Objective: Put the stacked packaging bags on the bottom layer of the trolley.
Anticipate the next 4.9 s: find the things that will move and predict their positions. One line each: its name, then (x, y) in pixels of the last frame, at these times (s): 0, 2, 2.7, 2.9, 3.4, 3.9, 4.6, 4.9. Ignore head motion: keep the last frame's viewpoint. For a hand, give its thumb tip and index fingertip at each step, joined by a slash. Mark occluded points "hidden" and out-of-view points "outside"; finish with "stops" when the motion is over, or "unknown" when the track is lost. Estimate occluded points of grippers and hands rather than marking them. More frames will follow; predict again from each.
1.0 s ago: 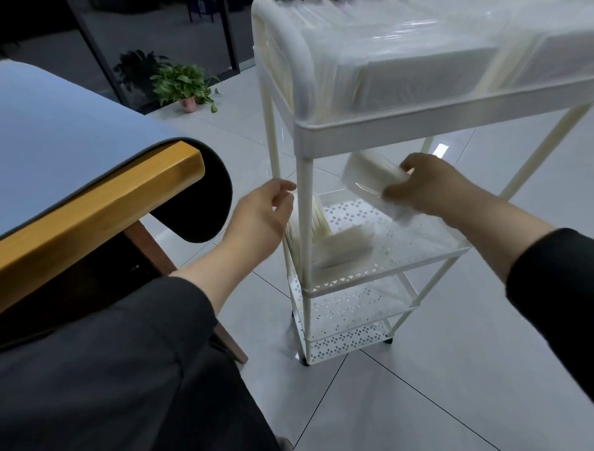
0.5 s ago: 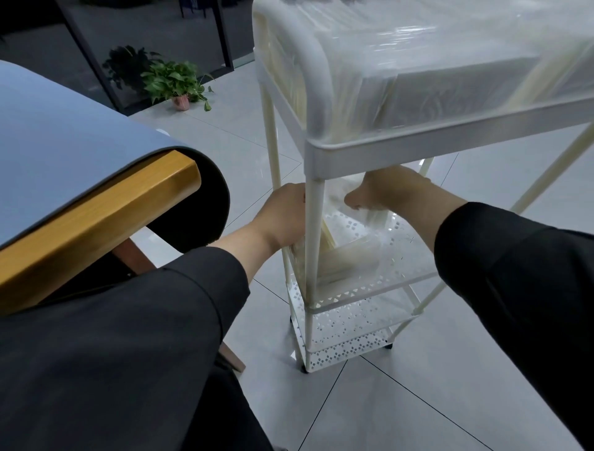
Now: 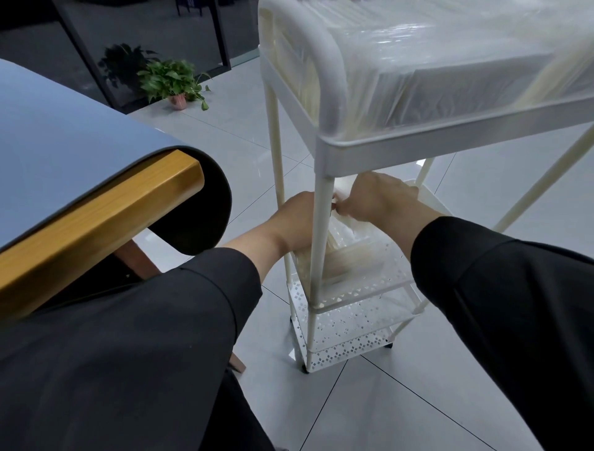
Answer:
stack of white packaging bags: (347, 223) (355, 226) (358, 228) (360, 220) (340, 226) (337, 226) (347, 237) (356, 235)
left hand: (321, 211)/(331, 217) (338, 199)/(331, 195) (360, 245)/(350, 205) (365, 233)/(354, 201) (300, 252)/(299, 220) (311, 248)/(308, 207) (340, 221)/(352, 206) (343, 224)/(350, 212)
right hand: (336, 201)/(361, 197) (357, 211)/(363, 242) (362, 281)/(361, 223) (361, 228)/(350, 233) (344, 222)/(354, 227) (346, 219)/(350, 229) (348, 215)/(333, 226) (350, 211)/(335, 224)

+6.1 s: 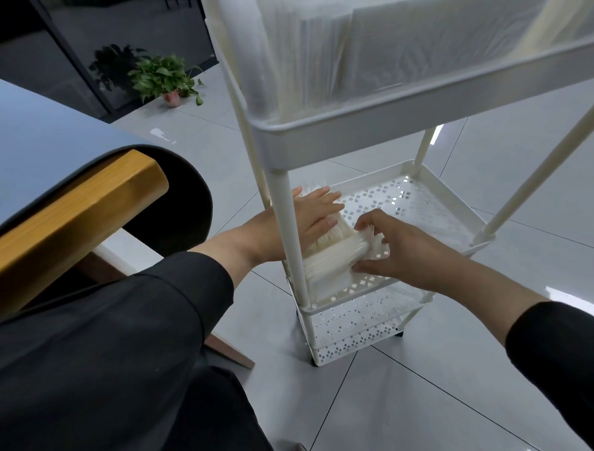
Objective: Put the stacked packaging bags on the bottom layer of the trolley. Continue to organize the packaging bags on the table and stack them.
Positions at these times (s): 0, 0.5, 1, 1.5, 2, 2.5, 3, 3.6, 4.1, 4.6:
left hand: (331, 216)/(341, 203) (322, 212)/(331, 199) (330, 214)/(338, 202) (330, 214)/(335, 203) (307, 211)/(311, 195) (278, 221)/(286, 199) (91, 265)/(125, 213) unknown
right hand: (352, 270)/(356, 231) (350, 287)/(350, 207) (347, 249)/(336, 219) (354, 242)/(342, 211) (365, 220)/(351, 204) (379, 216)/(367, 196) (139, 396)/(152, 359) unknown

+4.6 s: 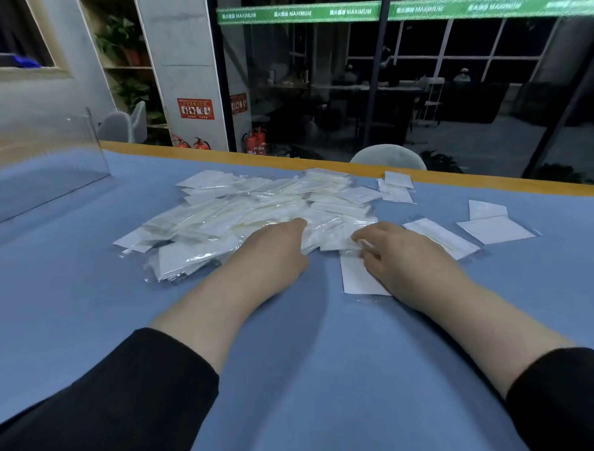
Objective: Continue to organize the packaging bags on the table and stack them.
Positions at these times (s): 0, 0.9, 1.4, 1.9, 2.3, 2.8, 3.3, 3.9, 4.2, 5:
stack of white packaging bags: (332, 236) (304, 193) (341, 240) (342, 238) (347, 230) (349, 221) (179, 146) (197, 197) (178, 162) (489, 271)
handful of white packaging bags: hidden hidden hidden hidden hidden hidden (266, 184) (266, 193) (301, 154) hidden
left hand: (295, 253)/(303, 224) (282, 197)/(299, 164) (350, 204)/(339, 239) (330, 205)/(328, 216) (341, 190)/(334, 220) (353, 220)/(341, 212) (155, 151)/(156, 146) (178, 191)/(177, 172) (166, 167)/(156, 150) (436, 242)/(450, 241)
right hand: (366, 247)/(352, 237) (380, 227)/(374, 232) (341, 258)/(362, 181) (345, 252)/(362, 203) (357, 241)/(363, 223) (368, 236)/(359, 230) (267, 190)/(276, 157) (277, 185)/(278, 189) (303, 143)/(310, 147) (502, 317)/(543, 272)

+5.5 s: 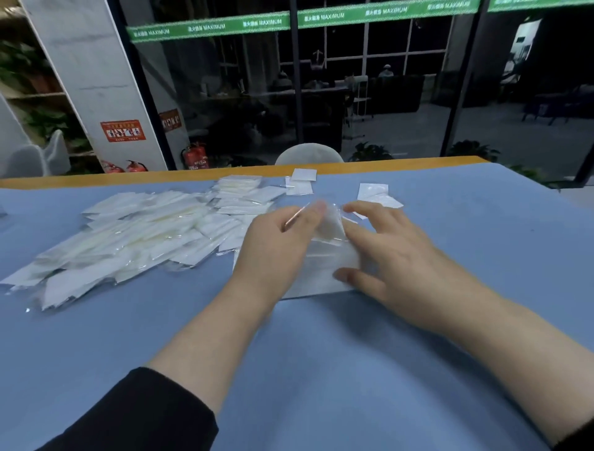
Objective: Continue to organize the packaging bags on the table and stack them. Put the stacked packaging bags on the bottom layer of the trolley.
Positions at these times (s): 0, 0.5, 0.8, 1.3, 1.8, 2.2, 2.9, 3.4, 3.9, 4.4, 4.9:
stack of white packaging bags: (320, 260) (319, 259) (319, 261) (325, 256) (334, 261) (381, 249) hidden hidden hidden outside outside
left hand: (325, 195)/(309, 243) (324, 204)/(283, 245) (288, 196)/(288, 228) (311, 190)/(280, 241) (311, 220)/(321, 224) (381, 267)/(378, 225) unknown
right hand: (337, 272)/(328, 217) (331, 269)/(322, 231) (339, 272)/(341, 229) (351, 262)/(343, 247) (344, 269)/(346, 236) (417, 263)/(410, 245) unknown

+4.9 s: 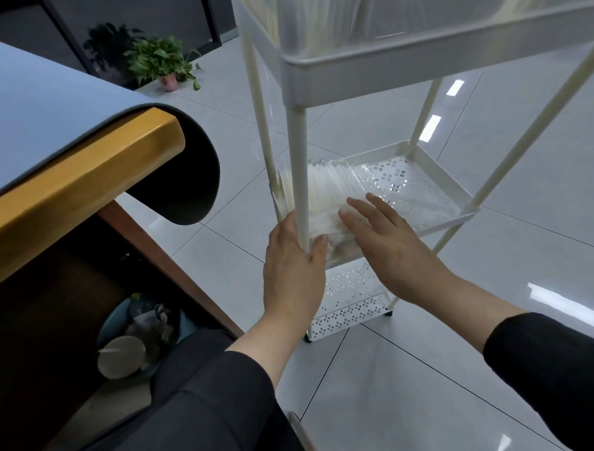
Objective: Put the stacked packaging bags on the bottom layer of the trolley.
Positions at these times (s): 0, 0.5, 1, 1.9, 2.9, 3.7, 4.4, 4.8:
stack of white packaging bags: (325, 186) (325, 186) (325, 186) (322, 187) (326, 198) (317, 192) stops
stack of white packaging bags: (330, 229) (340, 229) (345, 229) (345, 229) (345, 229) (341, 229) (345, 232) (335, 235)
left hand: (325, 232)/(299, 210) (331, 247)/(296, 211) (273, 190)/(285, 175) (288, 191)/(298, 172) (329, 179)/(339, 175) (328, 175)/(330, 167) (329, 178)/(335, 173) (317, 167)/(323, 159)
right hand: (369, 239)/(345, 211) (350, 243)/(369, 190) (379, 179)/(386, 189) (339, 167)/(356, 187) (335, 164)/(324, 185) (361, 232)/(350, 208) (355, 256)/(345, 187) (368, 204)/(356, 175)

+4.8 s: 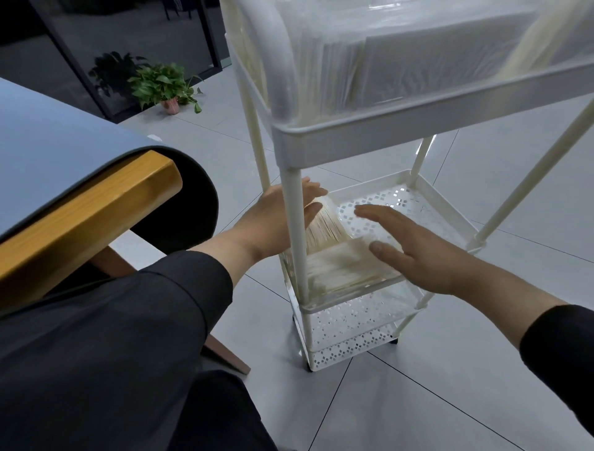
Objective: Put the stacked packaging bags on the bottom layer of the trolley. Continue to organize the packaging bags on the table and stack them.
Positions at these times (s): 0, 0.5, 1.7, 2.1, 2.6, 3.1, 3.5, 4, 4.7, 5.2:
left hand: (316, 201)/(322, 192) (193, 236)/(214, 196) unknown
right hand: (370, 243)/(356, 210) (322, 337)/(298, 296) outside outside unknown

